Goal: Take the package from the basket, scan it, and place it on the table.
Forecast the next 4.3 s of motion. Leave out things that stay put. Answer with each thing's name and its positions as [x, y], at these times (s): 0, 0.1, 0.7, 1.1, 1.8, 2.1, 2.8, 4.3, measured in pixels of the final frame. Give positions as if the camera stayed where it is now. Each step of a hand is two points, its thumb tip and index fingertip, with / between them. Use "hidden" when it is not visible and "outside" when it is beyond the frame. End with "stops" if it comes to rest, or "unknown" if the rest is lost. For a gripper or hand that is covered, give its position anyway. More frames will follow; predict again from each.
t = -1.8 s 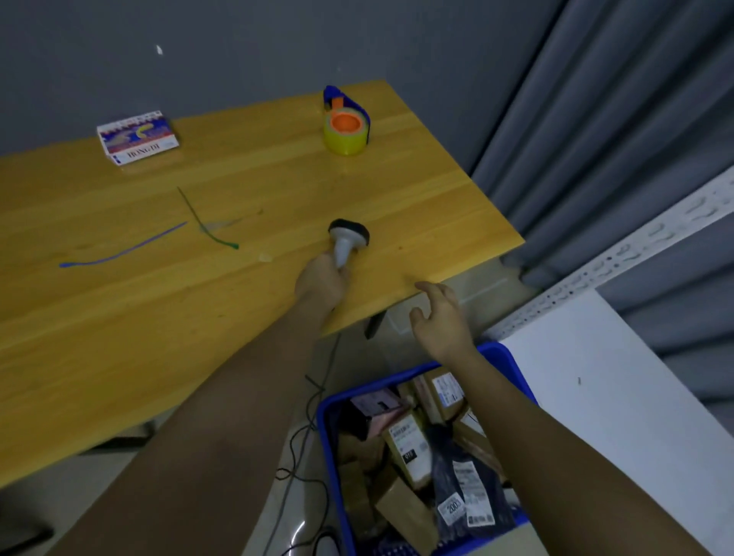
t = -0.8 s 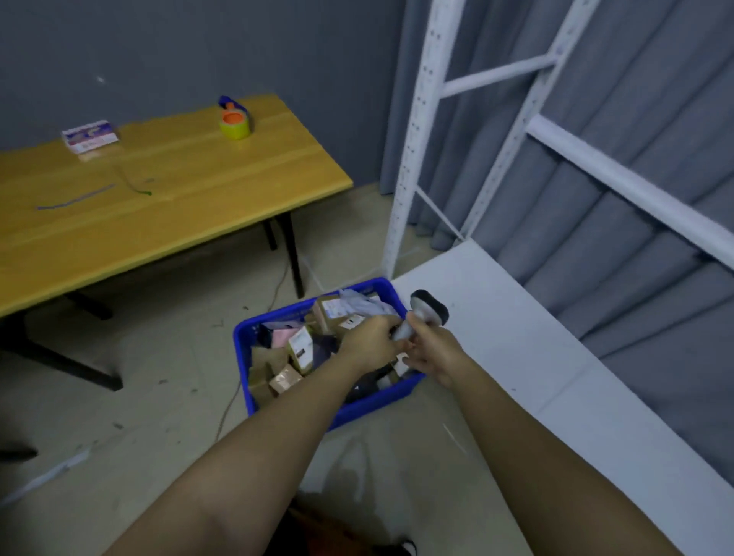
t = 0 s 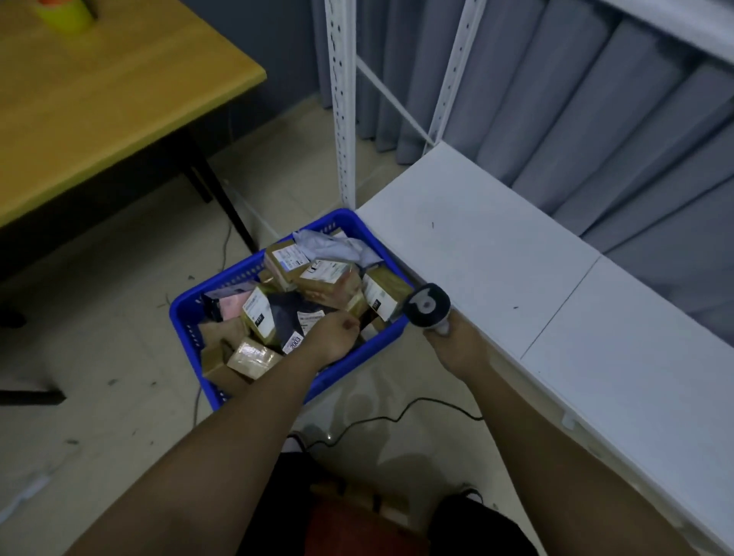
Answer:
grey and black barcode scanner: [430, 311] [425, 307] [407, 286] [394, 310] [400, 272] [408, 269] [405, 277] [367, 287]
taped cardboard box with blue-cornered, scribbled label: [329, 282] [329, 282] [329, 282] [338, 286] [337, 267] [348, 259] [368, 232] [333, 280]
left hand: [352, 326]/[354, 338] [359, 326]/[361, 336] [356, 307]/[360, 304] [323, 328]/[324, 321] [352, 302]/[332, 267] [351, 306]/[330, 266] [328, 281]/[320, 261] [263, 261]/[276, 258]
right hand: [426, 329]/[430, 325] [419, 323]/[422, 321] [394, 295]/[403, 284] [381, 322]/[398, 299] [386, 281]/[399, 264] [397, 276]/[405, 267] [380, 275]/[391, 261] [351, 293]/[361, 289]

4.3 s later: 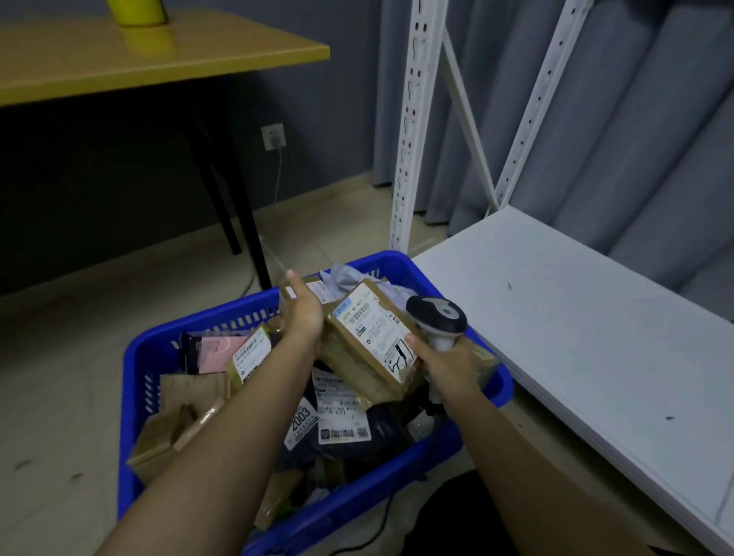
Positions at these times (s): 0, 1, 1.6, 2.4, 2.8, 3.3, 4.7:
grey and black barcode scanner: [438, 327] [446, 284] [512, 265] [673, 297] [683, 265] [604, 298] [578, 235]
taped cardboard box with blue-cornered, scribbled label: [369, 340] [349, 271] [367, 258] [519, 262] [560, 251] [529, 286] [525, 212]
left hand: [276, 283]/[297, 296] [348, 292]/[293, 226] [366, 279]/[308, 200] [518, 265]/[474, 224] [561, 251]/[527, 235] [526, 282]/[507, 272] [521, 227]/[516, 210]
right hand: [408, 336]/[425, 331] [413, 305]/[429, 298] [460, 284]/[482, 291] [629, 298]/[633, 303] [647, 263]/[654, 269] [578, 298]/[586, 302] [561, 236]/[564, 240]

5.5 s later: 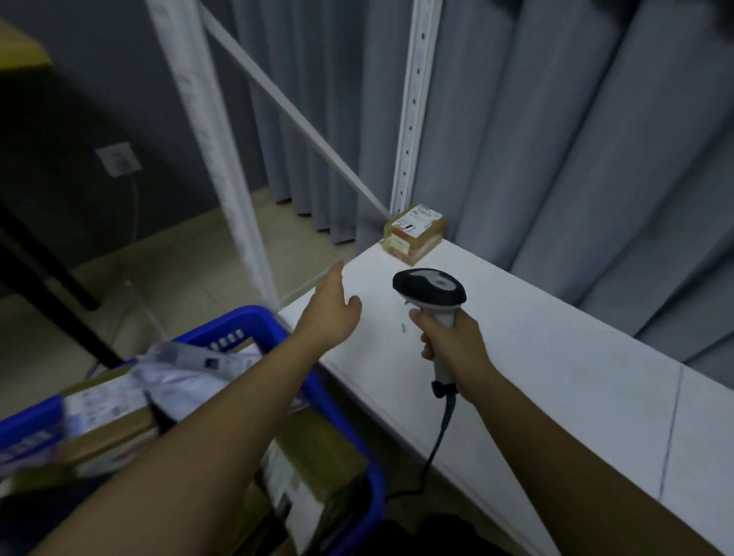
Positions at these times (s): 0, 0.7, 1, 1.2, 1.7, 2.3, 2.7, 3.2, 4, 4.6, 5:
grey and black barcode scanner: [435, 303] [216, 383] [244, 380] [253, 376] [255, 392] [208, 453] [230, 434] [204, 431] [154, 451] [509, 328] [521, 344]
light grey poly mailer: [193, 378] [193, 378] [210, 403] [221, 398] [159, 416] [127, 515] [168, 504] [94, 467] [51, 393] [350, 322] [436, 327]
left hand: [355, 292]/[339, 257] [112, 477]/[115, 440] [143, 387]/[116, 362] [156, 353]/[147, 359] [52, 458]/[56, 418] [46, 527]/[58, 500] [113, 464]/[115, 464] [18, 433]/outside outside [297, 289]/[297, 303] [418, 294]/[411, 295]
right hand: [412, 309]/[419, 314] [183, 409]/[204, 420] [216, 400]/[230, 407] [226, 398]/[239, 404] [228, 419]/[238, 430] [166, 482]/[195, 482] [188, 465]/[211, 466] [164, 459]/[183, 475] [70, 495]/[115, 515] [466, 332]/[477, 340] [493, 345]/[499, 356]

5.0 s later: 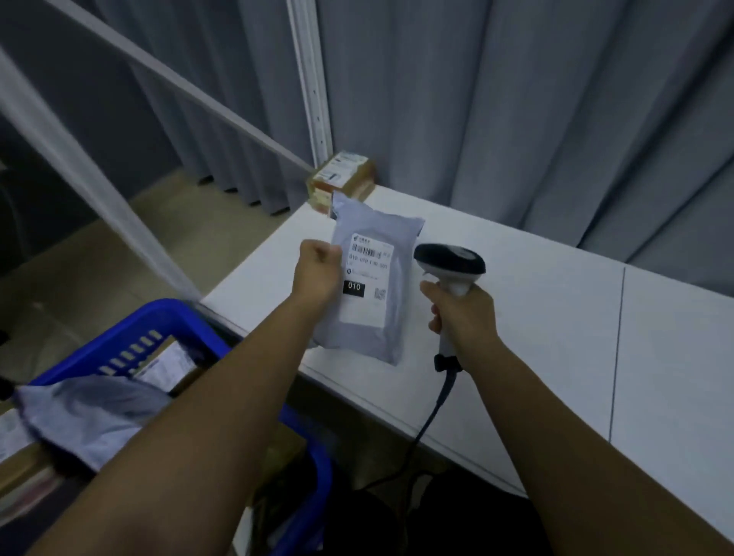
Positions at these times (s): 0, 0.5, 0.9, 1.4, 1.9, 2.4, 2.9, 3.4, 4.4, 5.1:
grey and black barcode scanner: [452, 276] [453, 265] [447, 254] [451, 249] [366, 254] [173, 413] [131, 442] [129, 446] [160, 345] [178, 316]
light grey poly mailer: [367, 279] [375, 281] [394, 231] [389, 207] stops
small cardboard box with red-cornered label: [149, 536] [149, 536] [149, 536] [149, 536] [149, 536] [149, 536] [143, 524] [109, 545] [42, 416] [52, 353]
left hand: [335, 245]/[329, 248] [367, 328]/[375, 303] [386, 268]/[392, 248] [377, 242]/[379, 215] [319, 261]/[317, 242] outside/[8, 491] [116, 547]/[110, 529] outside/[68, 527] outside [11, 417]/outside
right hand: [423, 284]/[431, 294] [425, 274]/[434, 281] [423, 259]/[428, 265] [425, 253]/[430, 260] [337, 265]/[344, 273] [161, 452]/[186, 426] [134, 478]/[145, 470] [130, 487]/[143, 474] [95, 389]/[153, 346] [128, 344]/[158, 323]

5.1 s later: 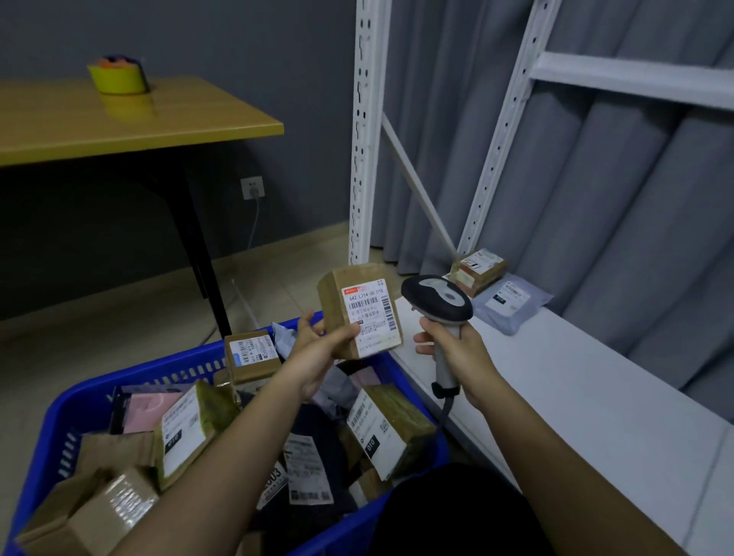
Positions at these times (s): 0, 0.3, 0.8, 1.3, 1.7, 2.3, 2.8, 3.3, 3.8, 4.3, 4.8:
grey and black barcode scanner: [442, 314] [448, 318] [457, 320] [474, 316] [499, 318] [594, 356] [630, 376] [622, 370] [613, 359] [485, 323] [412, 361]
small cardboard box with red-cornered label: [360, 311] [351, 293] [360, 290] [359, 289] [388, 296] [499, 354] [535, 373] [554, 330] [556, 318] stops
left hand: [359, 330]/[315, 310] [361, 319]/[327, 296] [363, 315]/[340, 290] [363, 313]/[340, 287] [388, 315]/[369, 304] [497, 345]/[480, 344] [527, 403]/[527, 385] [547, 347]/[556, 328] [543, 336]/[549, 311] [443, 322]/[441, 302] [329, 372]/[308, 367]
right hand: [421, 318]/[424, 314] [421, 333]/[431, 329] [429, 343]/[438, 336] [444, 336]/[456, 340] [473, 330]/[478, 330] [568, 354]/[570, 357] [604, 376]/[607, 381] [598, 371]/[601, 374] [591, 362]/[593, 366] [472, 335]/[473, 336] [409, 383]/[414, 376]

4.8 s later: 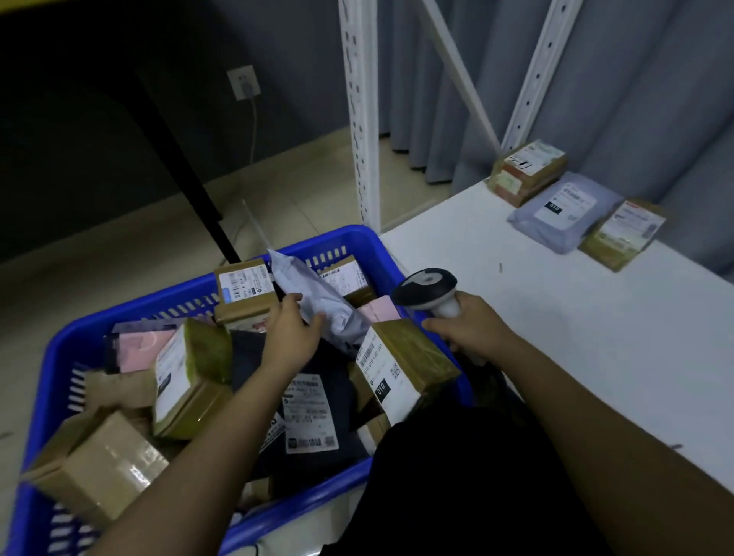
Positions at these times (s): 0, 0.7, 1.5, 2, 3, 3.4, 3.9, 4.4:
grey and black barcode scanner: [430, 296] [428, 291] [457, 298] [427, 293] [545, 172] [624, 213] [602, 222] [573, 249]
light grey poly mailer: [321, 300] [321, 296] [339, 339] [348, 327] [415, 239] [482, 204] [497, 240] [433, 204]
left hand: [328, 309]/[306, 301] [313, 286]/[313, 292] [317, 336]/[312, 324] [344, 392]/[321, 324] [371, 176]/[357, 140] [418, 228]/[394, 201] [477, 249]/[472, 248] [424, 231]/[408, 221]
right hand: [425, 322]/[432, 314] [421, 319]/[428, 310] [447, 329]/[457, 326] [418, 320]/[429, 318] [495, 205]/[520, 187] [562, 211]/[571, 215] [543, 240]/[555, 226] [531, 268]/[540, 269]

